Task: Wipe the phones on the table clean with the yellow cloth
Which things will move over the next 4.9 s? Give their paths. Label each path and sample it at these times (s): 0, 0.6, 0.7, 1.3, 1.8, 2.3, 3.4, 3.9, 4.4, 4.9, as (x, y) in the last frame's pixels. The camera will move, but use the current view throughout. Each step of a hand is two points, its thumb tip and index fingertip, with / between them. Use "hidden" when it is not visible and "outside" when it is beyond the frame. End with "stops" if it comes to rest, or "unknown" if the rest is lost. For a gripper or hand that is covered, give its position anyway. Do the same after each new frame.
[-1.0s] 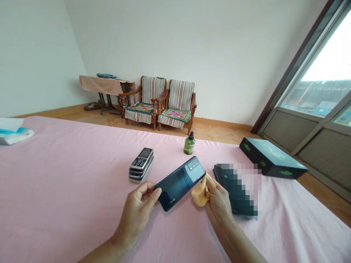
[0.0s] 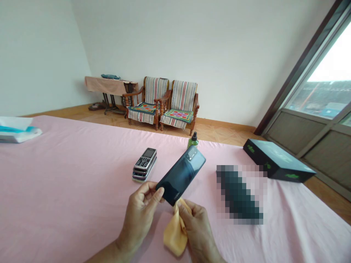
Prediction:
dark blue smartphone: (181, 175) (182, 188) (184, 189) (182, 188) (183, 188) (187, 195) (186, 195) (187, 195) (184, 192) (184, 194)
yellow cloth: (177, 230) (185, 223) (185, 222) (187, 221) (186, 222) (187, 232) (189, 215) (180, 218) (196, 214) (186, 218)
left hand: (166, 187)/(162, 192) (168, 193)/(167, 195) (169, 193)/(168, 196) (170, 206)/(167, 201) (168, 209)/(169, 202) (170, 215)/(181, 209) (176, 214)/(178, 204) (175, 216)/(177, 202) (177, 214)/(178, 205) (177, 216)/(179, 207)
right hand: (176, 201)/(173, 212) (179, 198)/(178, 208) (181, 196)/(179, 204) (183, 196)/(180, 201) (182, 198)/(181, 201) (184, 206)/(185, 209) (196, 226)/(187, 210) (189, 227)/(178, 213) (202, 221)/(192, 208) (193, 226)/(182, 214)

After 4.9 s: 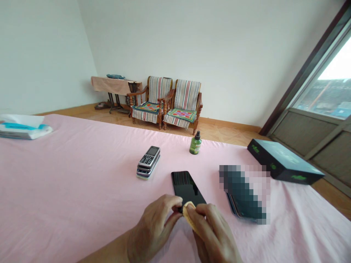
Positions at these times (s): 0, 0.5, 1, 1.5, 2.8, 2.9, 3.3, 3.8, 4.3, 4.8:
dark blue smartphone: (187, 191) (186, 189) (192, 197) (190, 188) (182, 191) (183, 191) (188, 191) (188, 193) (187, 190) (182, 175)
yellow cloth: (189, 214) (211, 213) (205, 232) (204, 230) (190, 214) (188, 212) (183, 212) (204, 227) (205, 226) (210, 222)
left hand: (180, 212)/(182, 204) (175, 208)/(185, 206) (182, 219)/(190, 214) (178, 208)/(188, 204) (178, 191)/(177, 193) (179, 193)/(177, 193) (178, 201)/(181, 196) (187, 226)/(185, 188) (190, 214)/(183, 194) (175, 184)/(175, 189)
right hand: (196, 222)/(186, 210) (210, 206)/(203, 197) (199, 214)/(197, 219) (197, 212)/(193, 209) (191, 226)/(182, 211) (188, 225)/(179, 212) (188, 217)/(180, 218) (196, 203)/(193, 206) (202, 202)/(196, 203) (205, 197)/(200, 197)

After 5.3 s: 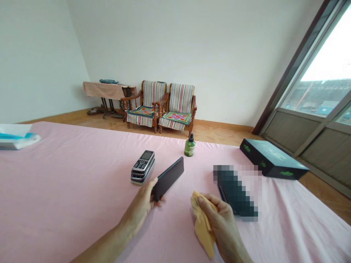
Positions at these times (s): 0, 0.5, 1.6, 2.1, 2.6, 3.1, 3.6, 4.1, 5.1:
dark blue smartphone: (168, 178) (182, 197) (191, 220) (183, 215) (186, 214) stops
yellow cloth: (203, 222) (201, 229) (190, 195) (189, 198) (181, 195) (186, 194) (185, 190) (183, 185) (177, 183)
left hand: (159, 178)/(164, 184) (176, 218)/(179, 192) outside/(194, 217) (185, 256)/(185, 213) (192, 260)/(187, 228) outside/(188, 225) (194, 261)/(189, 227) (194, 262)/(188, 226) outside/(188, 225)
right hand: (198, 198)/(194, 200) (194, 202)/(189, 205) (193, 198)/(187, 201) (194, 202)/(186, 206) (186, 198)/(177, 198) (189, 195)/(183, 199) (188, 193)/(182, 198) (187, 188)/(182, 195) (179, 181)/(176, 190)

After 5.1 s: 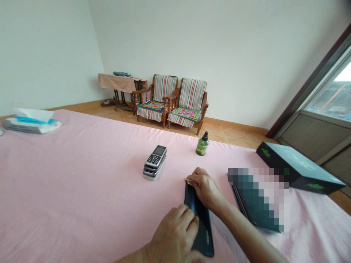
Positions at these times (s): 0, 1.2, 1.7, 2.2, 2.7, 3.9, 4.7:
yellow cloth: (189, 182) (187, 192) (197, 184) (196, 191) (194, 180) (203, 245) (187, 203)
left hand: outside/(199, 226) outside/(201, 228) outside/(202, 225) outside/(201, 227) outside/(199, 226) (193, 259)/(193, 209) (189, 249)/(188, 187)
right hand: (191, 180)/(188, 188) (193, 196)/(185, 199) (203, 184)/(196, 189) (201, 192)/(194, 198) (197, 181)/(191, 186) (208, 243)/(197, 245) (190, 212)/(183, 214)

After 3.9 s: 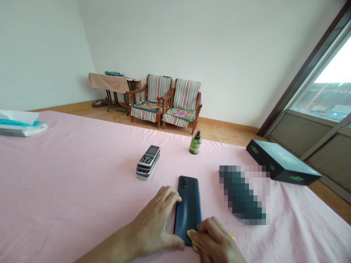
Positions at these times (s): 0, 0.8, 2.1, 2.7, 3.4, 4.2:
yellow cloth: (195, 239) (180, 200) (186, 193) (185, 175) (179, 188) (205, 207)
left hand: (185, 252)/(186, 205) (181, 244)/(181, 185) (186, 248)/(187, 201) (188, 253)/(190, 205) (186, 252)/(191, 206) (188, 243)/(193, 208)
right hand: (199, 237)/(189, 240) (183, 209)/(176, 212) (191, 194)/(184, 201) (190, 176)/(185, 182) (184, 192)/(178, 196) (199, 203)/(197, 208)

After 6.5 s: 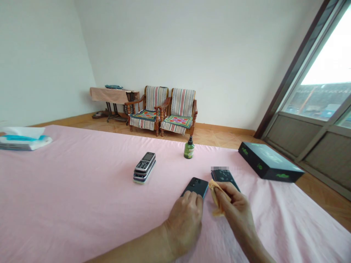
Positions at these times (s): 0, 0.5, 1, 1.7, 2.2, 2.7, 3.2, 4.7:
dark blue smartphone: (193, 194) (195, 199) (194, 205) (200, 200) (231, 185) (238, 193) (234, 189) (232, 191)
yellow cloth: (217, 198) (257, 199) (258, 201) (255, 202) (253, 202) (251, 202) (245, 194) (214, 210)
left hand: (197, 216)/(205, 209) (199, 217)/(194, 183) (197, 215)/(192, 181) (206, 205)/(198, 179) (242, 191)/(220, 166) (231, 185)/(220, 172) (235, 210)/(217, 182) (146, 162)/(140, 150)
right hand: (214, 189)/(212, 188) (257, 183)/(256, 181) (255, 185)/(254, 185) (252, 186)/(250, 186) (250, 186)/(249, 185) (246, 186)/(243, 185) (242, 183)/(236, 180) (212, 209)/(207, 208)

